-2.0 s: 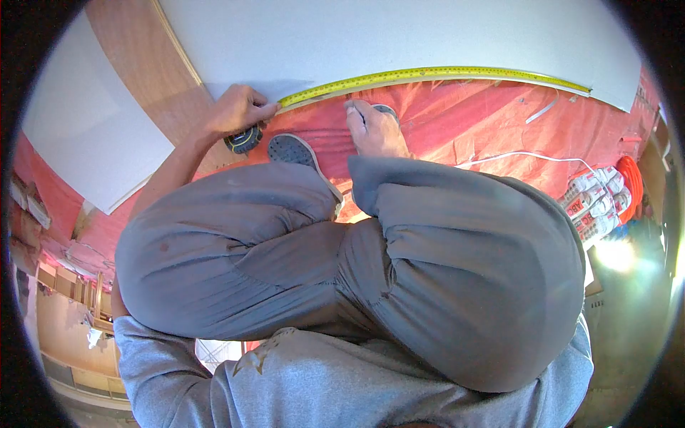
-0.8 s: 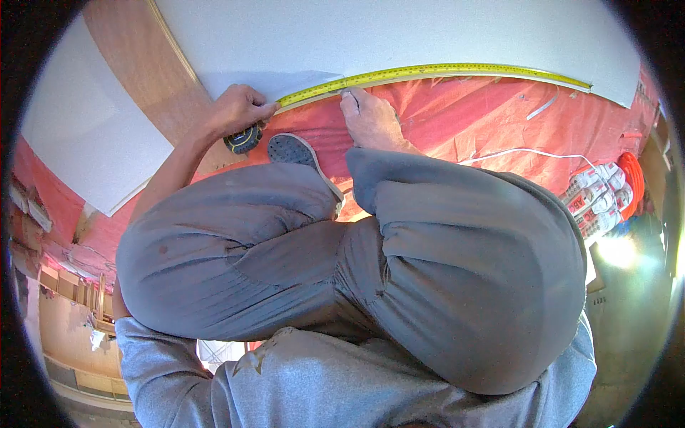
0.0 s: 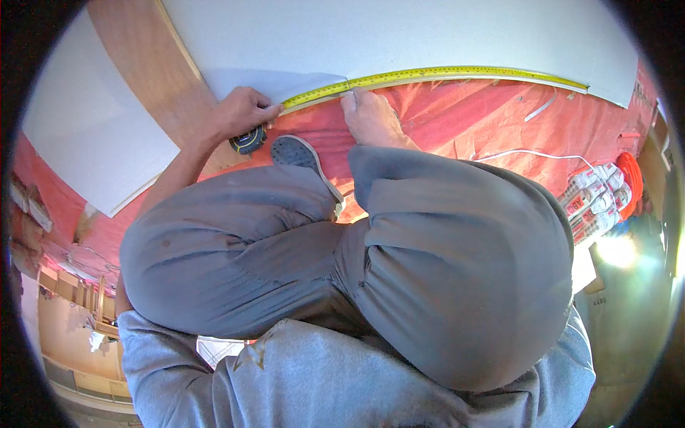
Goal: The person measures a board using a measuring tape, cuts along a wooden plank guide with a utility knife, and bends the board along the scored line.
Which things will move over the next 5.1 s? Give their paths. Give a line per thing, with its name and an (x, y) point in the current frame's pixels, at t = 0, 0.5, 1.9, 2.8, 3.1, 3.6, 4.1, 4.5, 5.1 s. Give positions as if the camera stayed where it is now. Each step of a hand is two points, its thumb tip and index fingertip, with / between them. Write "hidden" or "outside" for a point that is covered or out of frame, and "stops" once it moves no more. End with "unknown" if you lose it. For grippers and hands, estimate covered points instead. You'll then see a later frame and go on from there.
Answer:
blue and black utility knife: (352, 95) (367, 93) hidden hidden hidden hidden hidden hidden hidden
right hand: (346, 95)/(353, 102) (361, 99)/(364, 100) unknown

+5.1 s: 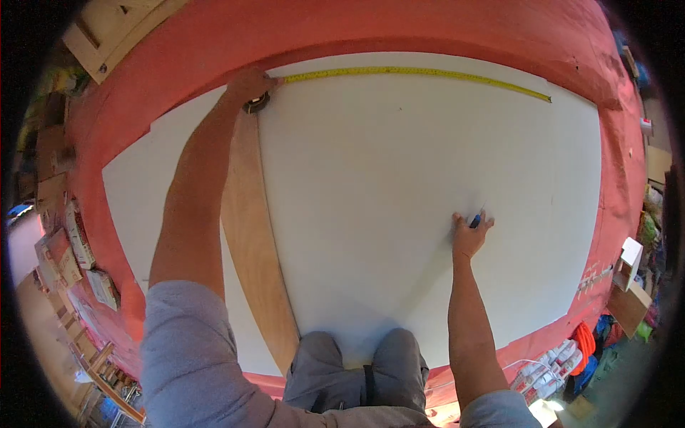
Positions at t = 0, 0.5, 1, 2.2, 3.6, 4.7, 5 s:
blue and black utility knife: (476, 220) (478, 221) (474, 213) (474, 75) (330, 81) stops
right hand: (455, 214)/(484, 212) (458, 214)/(485, 212) (465, 204)/(485, 202) (457, 65)/(480, 71) (327, 89)/(335, 86) stops

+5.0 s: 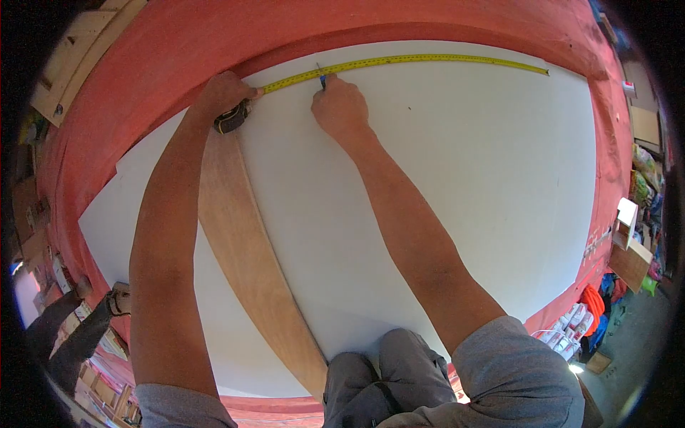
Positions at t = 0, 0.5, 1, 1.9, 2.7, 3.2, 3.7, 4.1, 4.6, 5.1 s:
yellow and black tape measure: (231, 119) (234, 119) (233, 120) (248, 125) (405, 341) (336, 366) (353, 362) (361, 344) (360, 340) (355, 363)
blue and black utility knife: (323, 81) (323, 80) (321, 76) (448, 247) (449, 253) (450, 329) (451, 326) stops
left hand: (257, 93)/(243, 91) (257, 93)/(244, 89) (260, 95)/(245, 93) (265, 100)/(247, 96) (433, 329)/(413, 310) (340, 359)/(329, 350) (366, 346)/(360, 350) (368, 327)/(355, 324) (368, 325)/(355, 321) (373, 349)/(354, 343)
right hand: (323, 94)/(330, 91) (323, 91)/(327, 91) (319, 88)/(324, 89) (472, 225)/(453, 235) (463, 234)/(452, 241) (447, 313)/(448, 322) stops

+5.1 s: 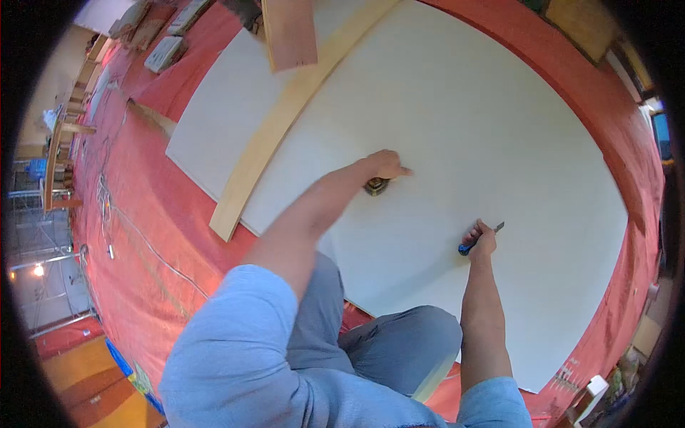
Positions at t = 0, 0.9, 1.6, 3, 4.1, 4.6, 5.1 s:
yellow and black tape measure: (376, 185) (218, 173) stops
blue and black utility knife: (474, 242) (473, 243) (480, 242) (461, 253) (459, 256) (479, 241) (482, 236)
pale wooden plank: (287, 110) (298, 94) (351, 128) (370, 251) (365, 245) (433, 159) (454, 124)
left hand: (413, 176)/(391, 174) (265, 161)/(246, 142) (329, 197)/(310, 178) (397, 229)/(390, 196) (421, 193)/(414, 163) (435, 185)/(421, 150) (451, 156)/(440, 123)

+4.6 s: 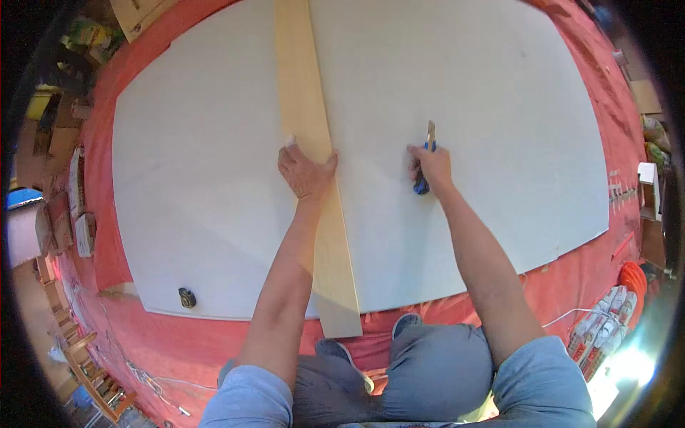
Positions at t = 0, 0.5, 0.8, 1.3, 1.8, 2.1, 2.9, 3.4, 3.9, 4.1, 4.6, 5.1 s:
blue and black utility knife: (426, 160) (425, 153) (424, 150) (365, 2) stops
pale wooden plank: (309, 134) (300, 90) (295, 67) (297, 59) (292, 36) (296, 30) (298, 21) (298, 22) (298, 26) (299, 24) (293, 16) (289, 51)
left hand: (336, 151)/(292, 136) (327, 112)/(288, 97) (325, 111)/(286, 97) (325, 113)/(285, 92) (322, 58)/(283, 47) (308, 6)/(277, 3) (307, 4)/outside (304, 6)/outside (304, 8)/(278, 1) (304, 8)/(279, 1) (303, 6)/(275, 3) (295, 84)/(257, 81)
right hand: (411, 146)/(417, 158) (412, 139)/(419, 151) (413, 136)/(416, 147) outside/(365, 3) (365, 16)/(378, 6) stops

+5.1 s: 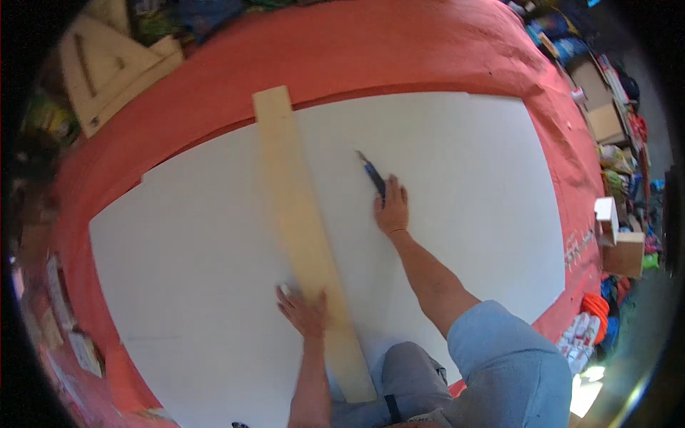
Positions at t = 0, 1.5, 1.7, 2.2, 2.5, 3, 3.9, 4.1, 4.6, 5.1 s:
blue and black utility knife: (375, 177) hidden (437, 331) (437, 331) (437, 332) (438, 331) (430, 318) stops
pale wooden plank: (307, 246) hidden (377, 407) (377, 408) (378, 410) (378, 410) (346, 348) (346, 335) (340, 323) (333, 311)

